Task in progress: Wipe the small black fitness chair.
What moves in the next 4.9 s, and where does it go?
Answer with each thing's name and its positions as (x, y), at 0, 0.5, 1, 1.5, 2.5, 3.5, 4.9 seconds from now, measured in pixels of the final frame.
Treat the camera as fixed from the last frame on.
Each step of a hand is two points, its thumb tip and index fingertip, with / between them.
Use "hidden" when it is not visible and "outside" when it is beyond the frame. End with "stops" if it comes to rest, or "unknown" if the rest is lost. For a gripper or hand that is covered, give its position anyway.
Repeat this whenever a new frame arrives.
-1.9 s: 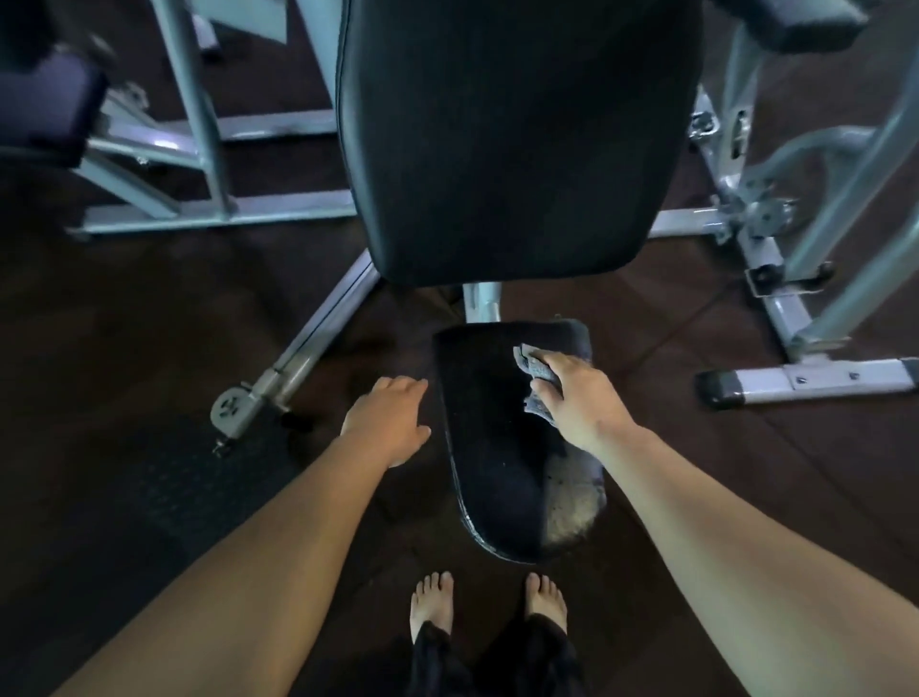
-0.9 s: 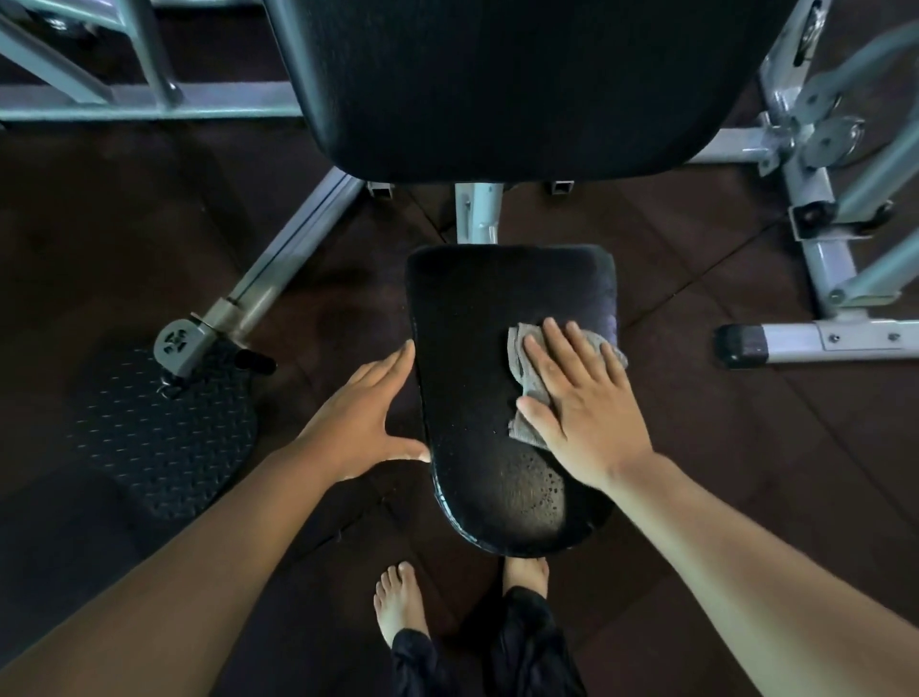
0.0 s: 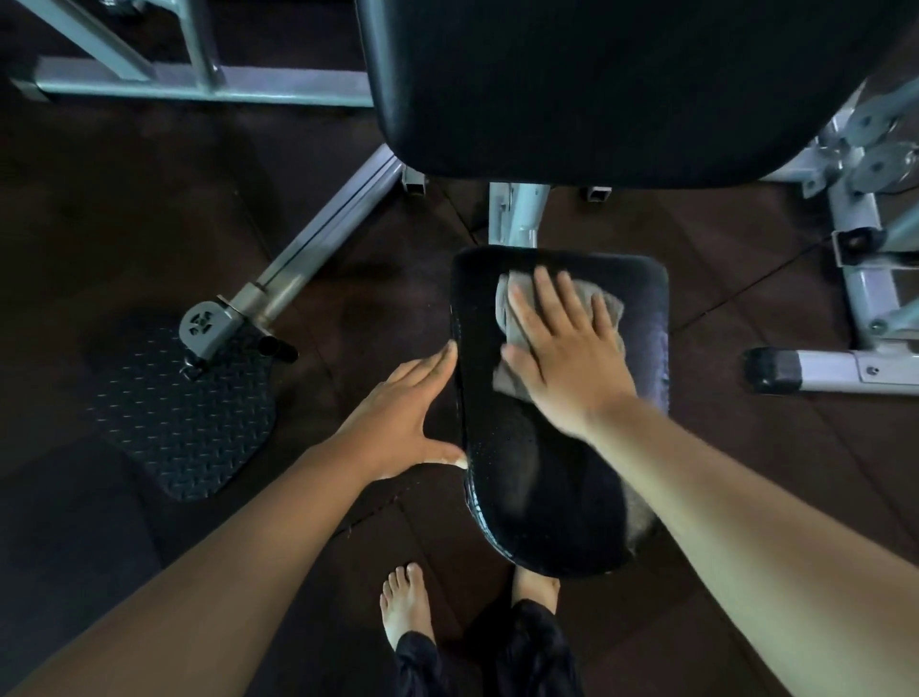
gray folded cleaning cloth: (554, 333) (521, 342) (506, 315) (499, 274) (628, 358) (554, 460) (497, 286)
left hand: (470, 460)/(453, 338) (471, 459)/(450, 339) (471, 457)/(453, 343) (468, 456)/(451, 338) (476, 499)/(456, 372) stops
right hand: (513, 340)/(523, 285) (476, 342)/(484, 287) (462, 322)/(469, 268) (456, 266)/(466, 225) (602, 356)/(627, 307) (501, 465)/(514, 403) (447, 283)/(457, 238)

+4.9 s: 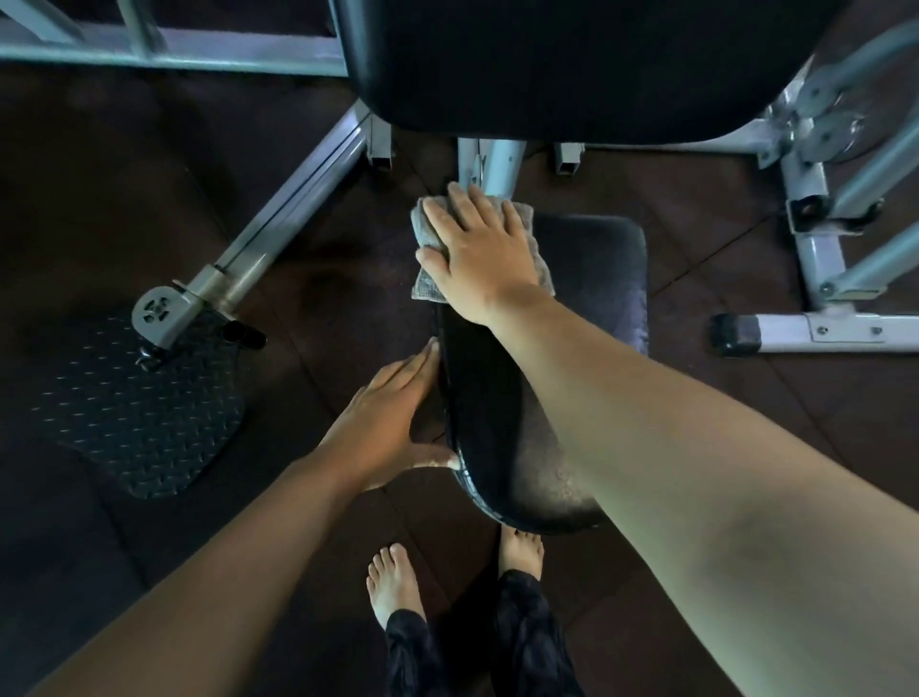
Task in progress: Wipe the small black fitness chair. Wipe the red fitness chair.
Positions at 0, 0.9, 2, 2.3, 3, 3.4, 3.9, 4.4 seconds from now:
gray folded cleaning cloth: (477, 250) (595, 315) (542, 468) (504, 286) (442, 216) hidden hidden hidden
left hand: (465, 458)/(435, 337) (464, 455)/(435, 339) (464, 458)/(436, 338) (465, 458)/(436, 337) (371, 392)/(334, 256) outside unknown
right hand: (426, 248)/(434, 201) (555, 312)/(579, 257) (491, 480)/(493, 412) (453, 287)/(469, 233) (439, 201)/(438, 157) unknown

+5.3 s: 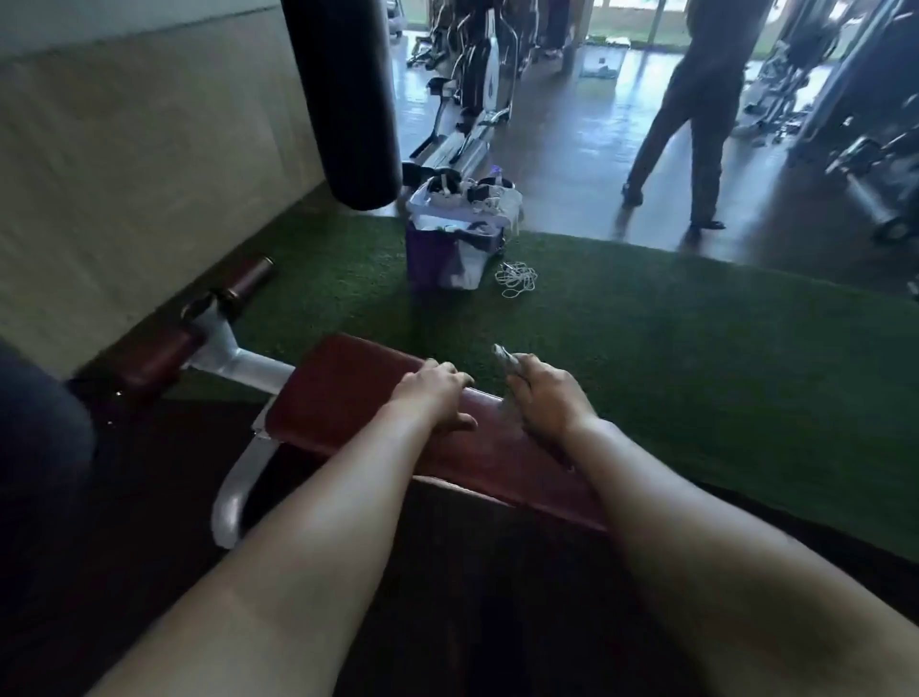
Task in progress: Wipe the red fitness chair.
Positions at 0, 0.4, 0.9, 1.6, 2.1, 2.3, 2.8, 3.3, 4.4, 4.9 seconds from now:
gray folded cleaning cloth: (517, 388) (386, 317) (335, 328) (342, 366) (347, 368) (346, 368) (348, 364) (344, 355) (348, 361) (350, 359)
left hand: (478, 424)/(470, 382) (365, 341)/(360, 349) (333, 320)/(325, 339) (324, 363)/(315, 354) (317, 388)/(299, 374) stops
right hand: (510, 379)/(510, 362) (375, 297)/(374, 301) (336, 304)/(330, 310) (354, 356)/(359, 342) (326, 379)/(322, 356) (327, 380)/(323, 356) (325, 370)/(328, 347) (325, 365)/(326, 340) (331, 372)/(334, 347) (334, 369)/(339, 345)

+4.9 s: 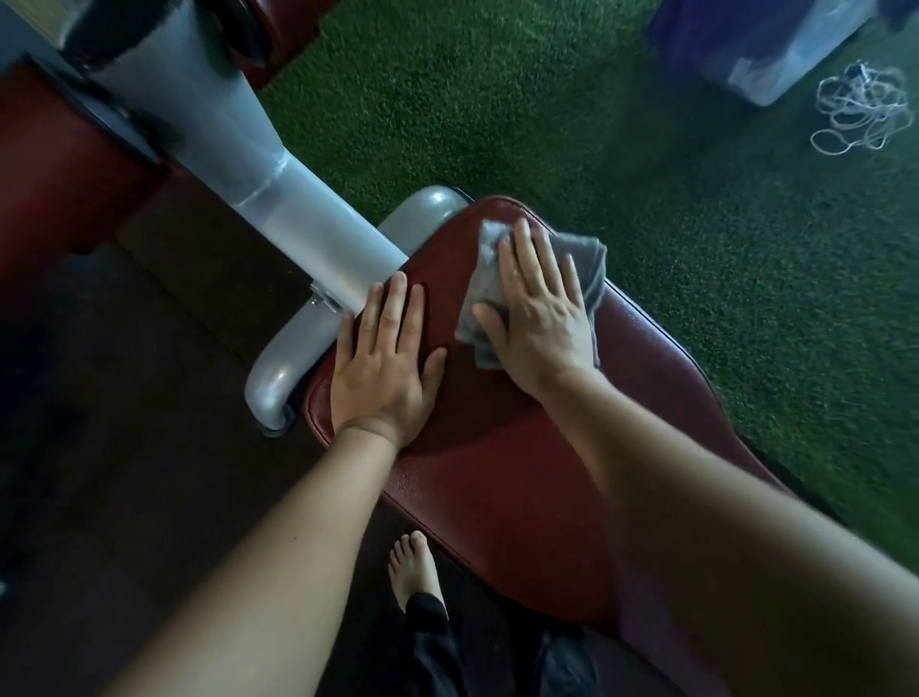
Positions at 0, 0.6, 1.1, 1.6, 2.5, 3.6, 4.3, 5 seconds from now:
gray folded cleaning cloth: (531, 295) (575, 361) (612, 401) (629, 395) (571, 400) (452, 349) (435, 423) (390, 417)
left hand: (435, 346)/(406, 288) (434, 348)/(406, 288) (435, 348)/(406, 289) (436, 349)/(407, 289) (434, 352)/(407, 290) (361, 425)/(299, 382) (387, 504)/(317, 450) (434, 540)/(328, 460)
right hand: (486, 307)/(515, 242) (529, 373)/(558, 308) (566, 408)/(602, 346) (581, 404)/(622, 345) (524, 408)/(551, 346) (409, 377)/(408, 305) (405, 464)/(369, 403) (358, 462)/(321, 406)

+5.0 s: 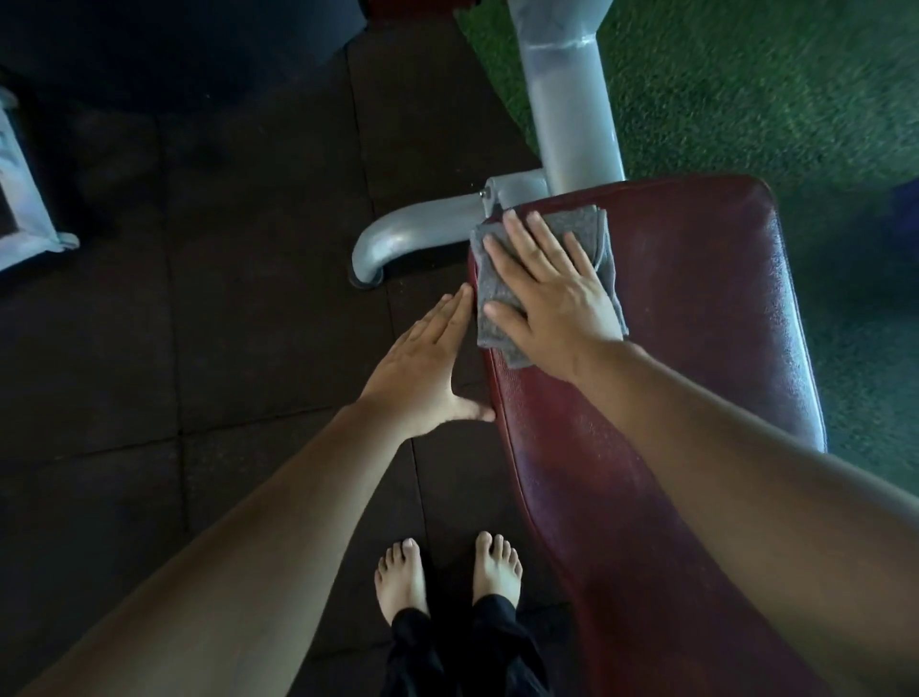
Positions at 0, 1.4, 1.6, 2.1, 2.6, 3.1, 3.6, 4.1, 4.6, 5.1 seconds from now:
gray folded cleaning cloth: (546, 285) (576, 392) (591, 492) (603, 500) (620, 513) (680, 513) (733, 512) (714, 544) (691, 548) (673, 571)
left hand: (497, 416)/(464, 285) (516, 499)/(477, 364) (519, 504)/(479, 367) (524, 505)/(478, 370) (531, 524)/(497, 397) (624, 472)/(621, 392) (669, 431)/(678, 361) (664, 432)/(682, 363) (665, 434)/(682, 365) (658, 438)/(682, 371)
right hand: (492, 302)/(497, 236) (522, 398)/(536, 331) (534, 496)/(554, 429) (547, 503)/(575, 436) (564, 509)/(598, 444) (627, 506)/(660, 443) (681, 496)/(722, 440) (665, 516)/(719, 475) (650, 516)/(706, 480) (637, 526)/(701, 513)

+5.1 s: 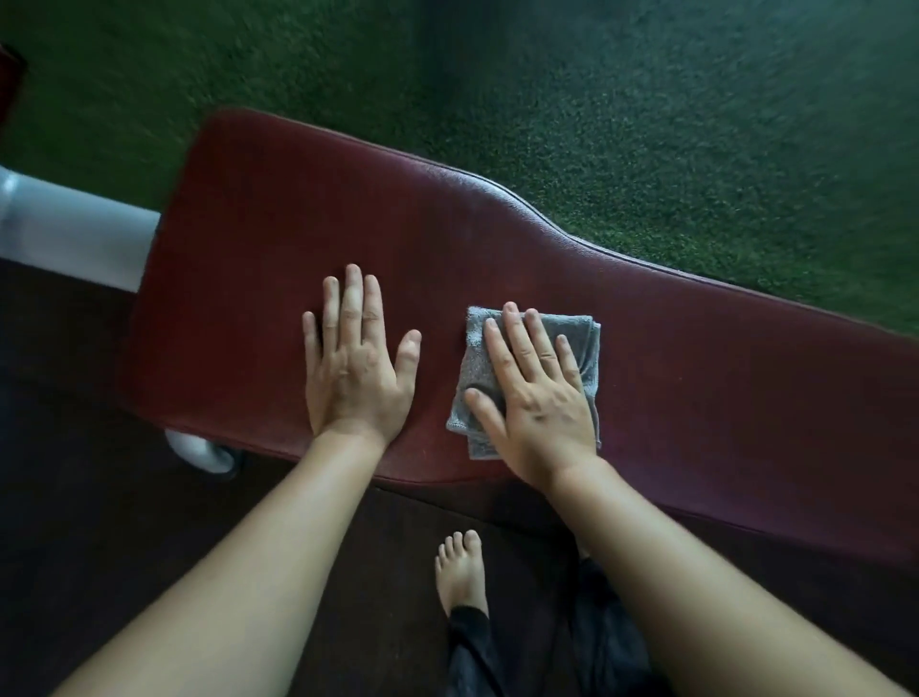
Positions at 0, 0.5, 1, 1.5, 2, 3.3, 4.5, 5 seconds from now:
gray folded cleaning cloth: (527, 381) (633, 318) (644, 327) (631, 368) (598, 439) (751, 445) (825, 436) (852, 381)
left hand: (407, 332)/(360, 278) (513, 327)/(497, 259) (510, 326)/(497, 260) (510, 325)/(495, 258) (511, 326)/(497, 258) (698, 368)/(705, 305) (685, 368)/(697, 306) (684, 369)/(694, 306)
right hand: (475, 392)/(495, 326) (586, 312)/(622, 259) (597, 322)/(632, 267) (580, 365)/(613, 308) (553, 433)/(590, 378) (698, 426)/(754, 386) (774, 421)/(814, 368) (807, 358)/(849, 320)

